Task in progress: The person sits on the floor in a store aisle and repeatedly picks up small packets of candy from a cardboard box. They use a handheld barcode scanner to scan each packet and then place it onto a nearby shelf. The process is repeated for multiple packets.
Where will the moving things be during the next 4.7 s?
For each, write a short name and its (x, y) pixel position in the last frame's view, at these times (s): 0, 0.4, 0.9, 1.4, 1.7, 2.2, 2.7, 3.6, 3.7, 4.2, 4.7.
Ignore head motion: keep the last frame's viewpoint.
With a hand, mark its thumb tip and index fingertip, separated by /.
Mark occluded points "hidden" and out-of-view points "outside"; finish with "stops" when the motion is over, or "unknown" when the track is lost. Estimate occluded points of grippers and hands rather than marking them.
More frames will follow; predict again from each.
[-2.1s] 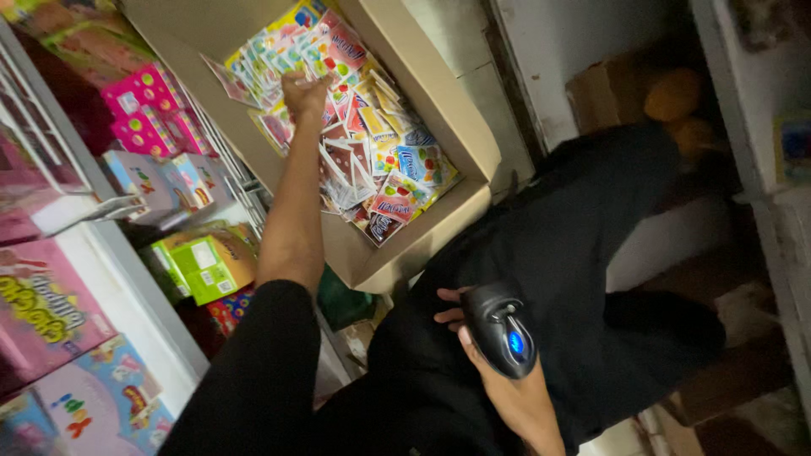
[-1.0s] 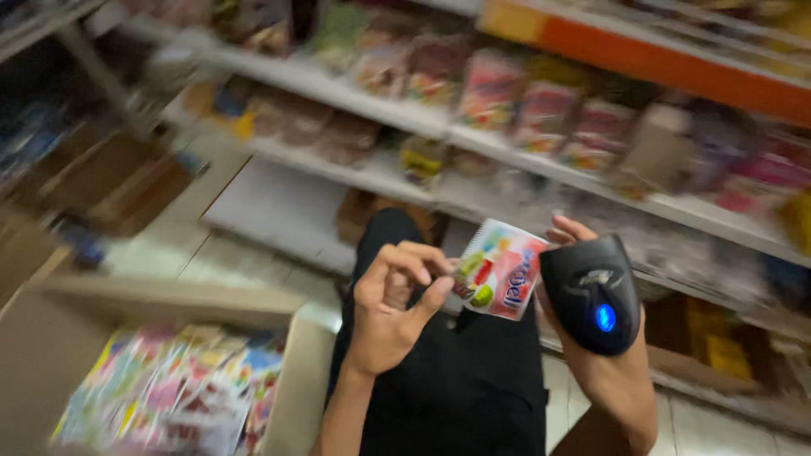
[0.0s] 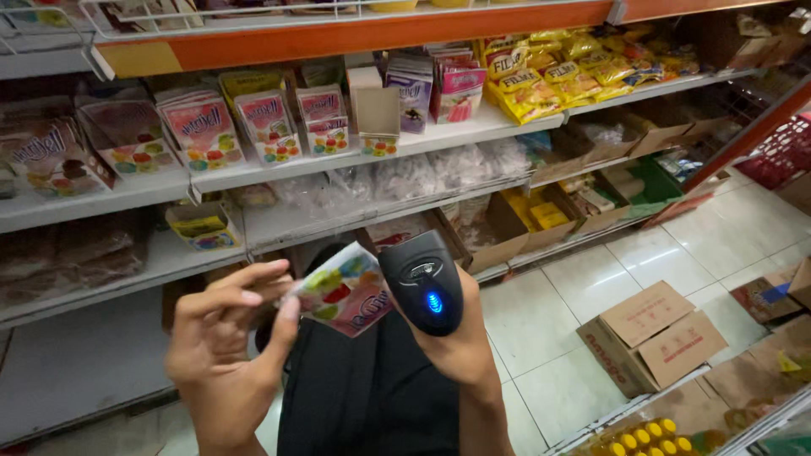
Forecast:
black handheld barcode scanner: (422, 282) (410, 279) (325, 351) (325, 335) (345, 306) (374, 298) (401, 273) (391, 290) (399, 283) (413, 276) (417, 271)
pink Nutrijell packet: (342, 290) (333, 296) (271, 276) (215, 307) (259, 319) (307, 338) (295, 333) (345, 329) (349, 325) (366, 329) (367, 328)
left hand: (293, 303)/(249, 288) (309, 278)/(262, 276) (237, 305)/(293, 249) (140, 325)/(251, 261) (231, 325)/(278, 288) (307, 320)/(301, 307) (291, 292)/(279, 293) (321, 294)/(317, 293) (318, 293)/(316, 290) (314, 302)/(306, 300) (310, 307)/(312, 317)
right hand: (393, 293)/(398, 273) (399, 315)/(395, 269) (308, 381)/(326, 327) (291, 375)/(289, 371) (298, 332)/(305, 311) (343, 333)/(351, 314) (362, 292)/(377, 271) (360, 325)/(365, 302) (367, 320)/(373, 299) (378, 319)/(387, 292) (380, 313)/(392, 287)

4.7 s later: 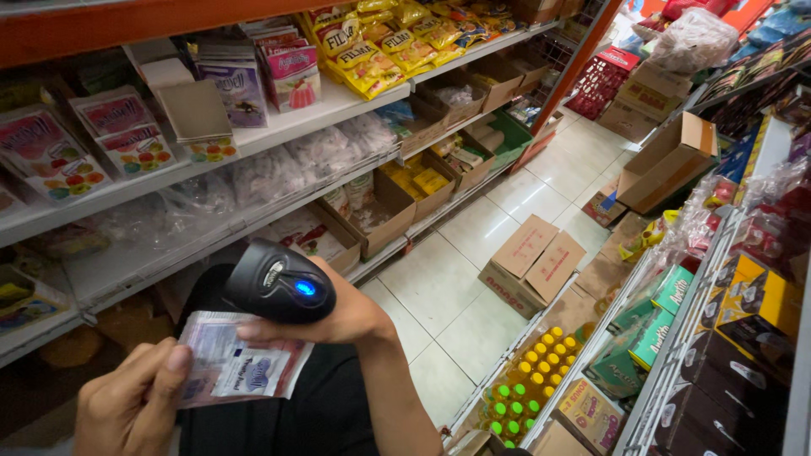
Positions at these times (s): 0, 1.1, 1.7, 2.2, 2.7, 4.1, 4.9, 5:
black handheld barcode scanner: (280, 284) (211, 245) (155, 211) (170, 193) (173, 198) outside outside outside
pink Nutrijell packet: (243, 360) (143, 298) outside outside outside hidden hidden hidden
left hand: (180, 354)/(190, 362) (141, 347)/(128, 314) outside outside (12, 197)/(11, 211) outside outside outside
right hand: (246, 343)/(256, 309) (177, 276)/(187, 265) (123, 234)/(122, 227) (138, 215)/(147, 209) (144, 226)/(153, 218) outside outside outside

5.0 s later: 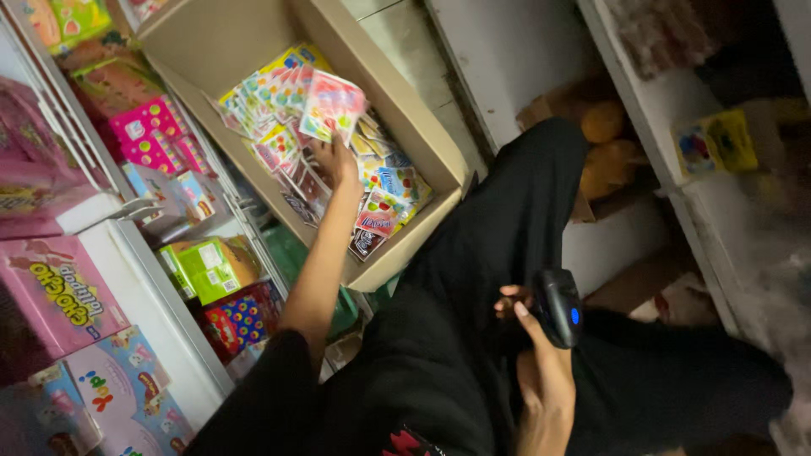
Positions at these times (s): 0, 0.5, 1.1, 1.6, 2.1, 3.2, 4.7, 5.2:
black handheld barcode scanner: (558, 308) (567, 343) (559, 362) (575, 362) (608, 375) (620, 444) outside (577, 448)
pink Nutrijell packet: (332, 108) (414, 181) (509, 316) (532, 309) (514, 311) (555, 287) (599, 381) (556, 372)
left hand: (339, 133)/(326, 124) (394, 180)/(396, 163) (519, 296)/(521, 293) (540, 279)/(541, 282) (507, 282)/(526, 289) (565, 299)/(595, 272) (571, 395)/(612, 350) (534, 362)/(538, 350)
right hand: (515, 306)/(521, 293) (522, 340)/(531, 333) (525, 347)/(541, 330) (550, 348)/(554, 339) (588, 357)/(578, 350) (597, 427)/(586, 423) (576, 437)/(594, 435) (556, 446)/(592, 433)

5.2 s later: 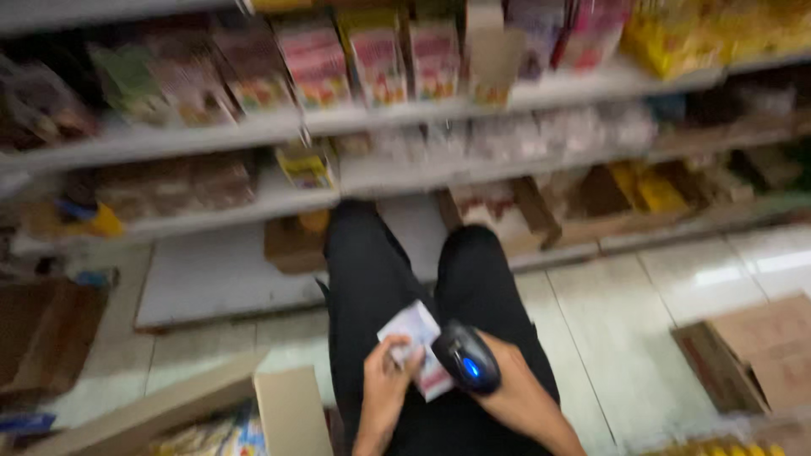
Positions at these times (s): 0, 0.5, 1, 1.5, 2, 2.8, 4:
black handheld barcode scanner: (466, 358) (485, 346) (494, 350) (484, 338) (491, 326) (462, 253) (439, 130)
pink Nutrijell packet: (418, 348) (433, 354) (443, 361) (423, 340) (417, 327) (397, 253) (302, 77)
left hand: (422, 356)/(414, 348) (431, 361)/(421, 359) (408, 360)/(390, 346) (442, 368)/(429, 338) (424, 349)/(413, 330) (402, 268)/(383, 242) (273, 84)/(284, 47)
right hand: (462, 378)/(455, 342) (459, 372)/(464, 349) (466, 375)/(467, 345) (456, 358)/(465, 339) (471, 352)/(473, 324) (430, 270)/(433, 254) (405, 144)/(405, 137)

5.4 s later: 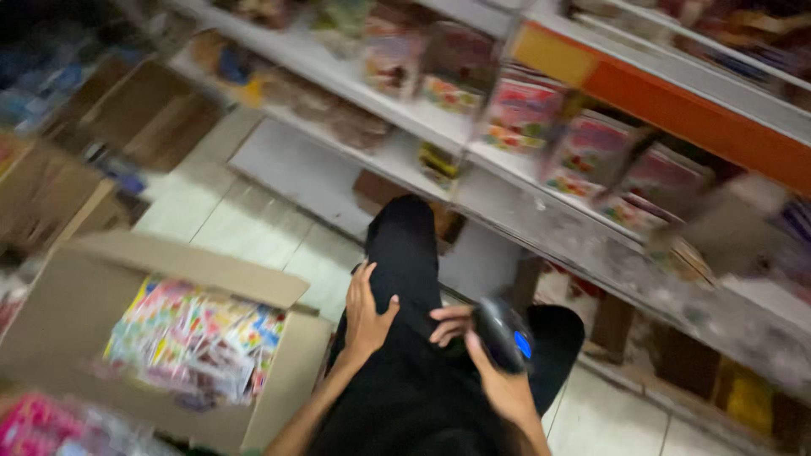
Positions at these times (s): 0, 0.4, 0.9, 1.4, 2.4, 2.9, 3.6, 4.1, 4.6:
black handheld barcode scanner: (503, 336) outside outside (356, 378) (325, 328) (262, 323) (382, 324) (345, 370) (324, 420)
bunch of colorful jelly packets: hidden hidden (92, 394) (136, 354) (84, 385) (90, 384) hidden hidden hidden
left hand: (394, 299)/(369, 266) (335, 332)/(296, 304) (201, 366)/(183, 365) (160, 324)/(117, 352) (113, 341)/(86, 374) (119, 375)/(92, 369) (249, 367)/(247, 340) (254, 378)/(253, 349) (255, 363)/(256, 342)
right hand: (467, 332)/(456, 325) outside outside (288, 380)/(306, 389) (313, 356)/(346, 372) (247, 325)/(239, 340) (363, 322)/(349, 325) (324, 384)/(317, 383) (297, 432)/(287, 442)

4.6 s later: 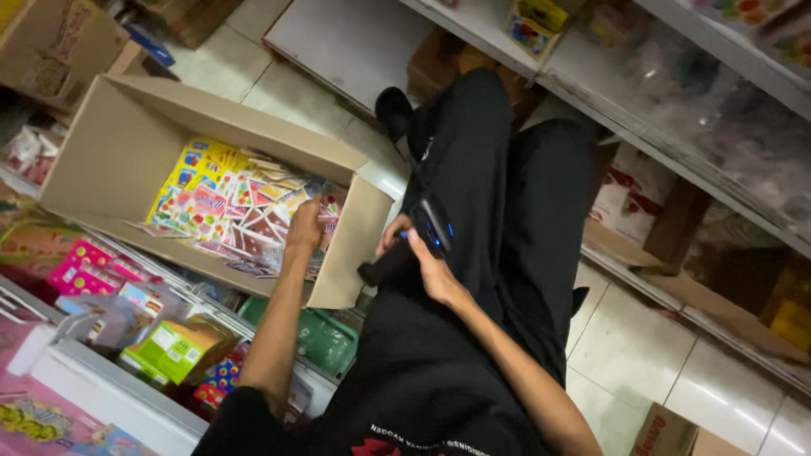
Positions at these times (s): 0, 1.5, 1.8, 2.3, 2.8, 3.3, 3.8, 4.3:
black handheld barcode scanner: (432, 229) (610, 220) (619, 218) (616, 222) (614, 215) (618, 217) (598, 232) (588, 228)
pink Nutrijell packet: (328, 215) (567, 207) (571, 212) (569, 214) (569, 209) (568, 209) (557, 234) (533, 221)
left hand: (322, 221)/(323, 200) (559, 210)/(566, 198) (562, 210)/(566, 201) (559, 212)/(566, 203) (558, 210)/(564, 200) (550, 205)/(559, 199) (514, 175)/(541, 183) (506, 180)/(533, 187)
right hand: (409, 235)/(392, 251) (581, 225)/(583, 212) (590, 221)/(589, 211) (596, 219)/(593, 210) (588, 217)/(588, 207) (593, 216)/(597, 206) (580, 235)/(597, 223) (573, 245)/(584, 230)

